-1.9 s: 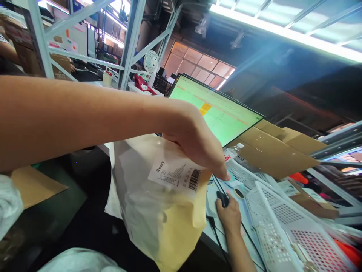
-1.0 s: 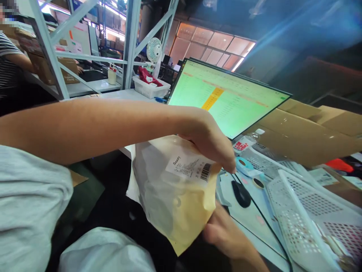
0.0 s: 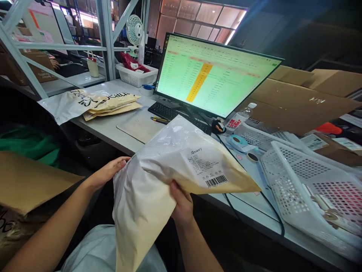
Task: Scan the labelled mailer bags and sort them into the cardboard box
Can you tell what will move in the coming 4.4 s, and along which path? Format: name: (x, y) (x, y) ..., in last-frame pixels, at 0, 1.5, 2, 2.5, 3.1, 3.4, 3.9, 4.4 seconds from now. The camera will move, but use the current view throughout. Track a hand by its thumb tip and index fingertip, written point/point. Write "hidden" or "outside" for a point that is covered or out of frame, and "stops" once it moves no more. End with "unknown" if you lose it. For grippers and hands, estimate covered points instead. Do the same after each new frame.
white and yellow mailer bag with barcode label: (167, 178) (140, 139) (140, 139) (140, 139) (140, 139) (140, 139) (142, 141) (120, 160)
grey handheld barcode scanner: (214, 166) (214, 166) (214, 166) (214, 166) (217, 161) (208, 156) (211, 152) (212, 152)
black wired computer mouse: hidden (234, 165) (234, 166) (238, 167) (239, 168) stops
right hand: (172, 182)/(164, 177) (231, 166)/(235, 159) (231, 166)/(233, 159) (236, 161)/(242, 155) (213, 154)/(213, 168) (208, 152)/(202, 162) (208, 155)/(213, 155) (210, 154)/(218, 147)

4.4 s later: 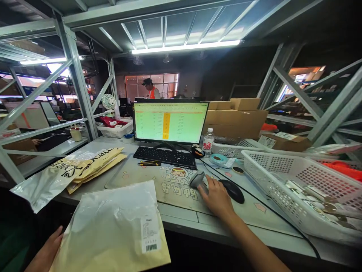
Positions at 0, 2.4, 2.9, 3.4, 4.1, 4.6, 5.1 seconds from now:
white and yellow mailer bag with barcode label: (45, 184) hidden (102, 196) (145, 215) (150, 199) (148, 201) (145, 204)
grey handheld barcode scanner: (201, 183) (204, 192) stops
right hand: (200, 185)/(204, 176) (167, 191)/(166, 188) (174, 209)/(160, 190) (171, 217)/(169, 206) (166, 208)/(170, 203) (164, 226)/(172, 213) (159, 235)/(171, 223)

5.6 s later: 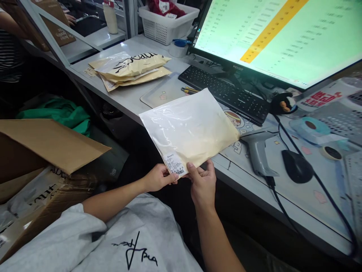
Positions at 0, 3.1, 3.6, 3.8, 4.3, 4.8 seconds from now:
right hand: (189, 161)/(199, 156) (295, 162)/(305, 153) (296, 161)/(301, 152) (298, 161)/(301, 152) (291, 161)/(301, 154) (284, 166)/(301, 156)

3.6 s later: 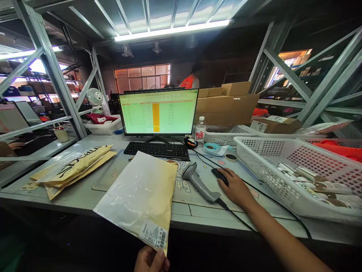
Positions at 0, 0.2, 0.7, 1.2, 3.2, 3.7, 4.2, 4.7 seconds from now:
right hand: (219, 177)/(217, 169) (219, 177)/(217, 169) (218, 179)/(218, 170) (220, 184)/(220, 171) (220, 179)/(218, 170) (220, 178)/(218, 170) (220, 179)/(217, 172) (198, 188)/(201, 178)

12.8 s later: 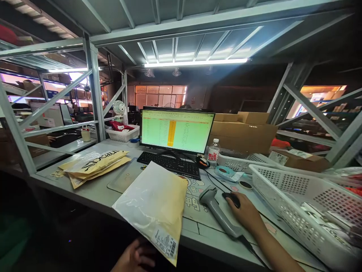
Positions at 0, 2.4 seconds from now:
left hand: (141, 235)/(146, 237) (30, 215)/(34, 216)

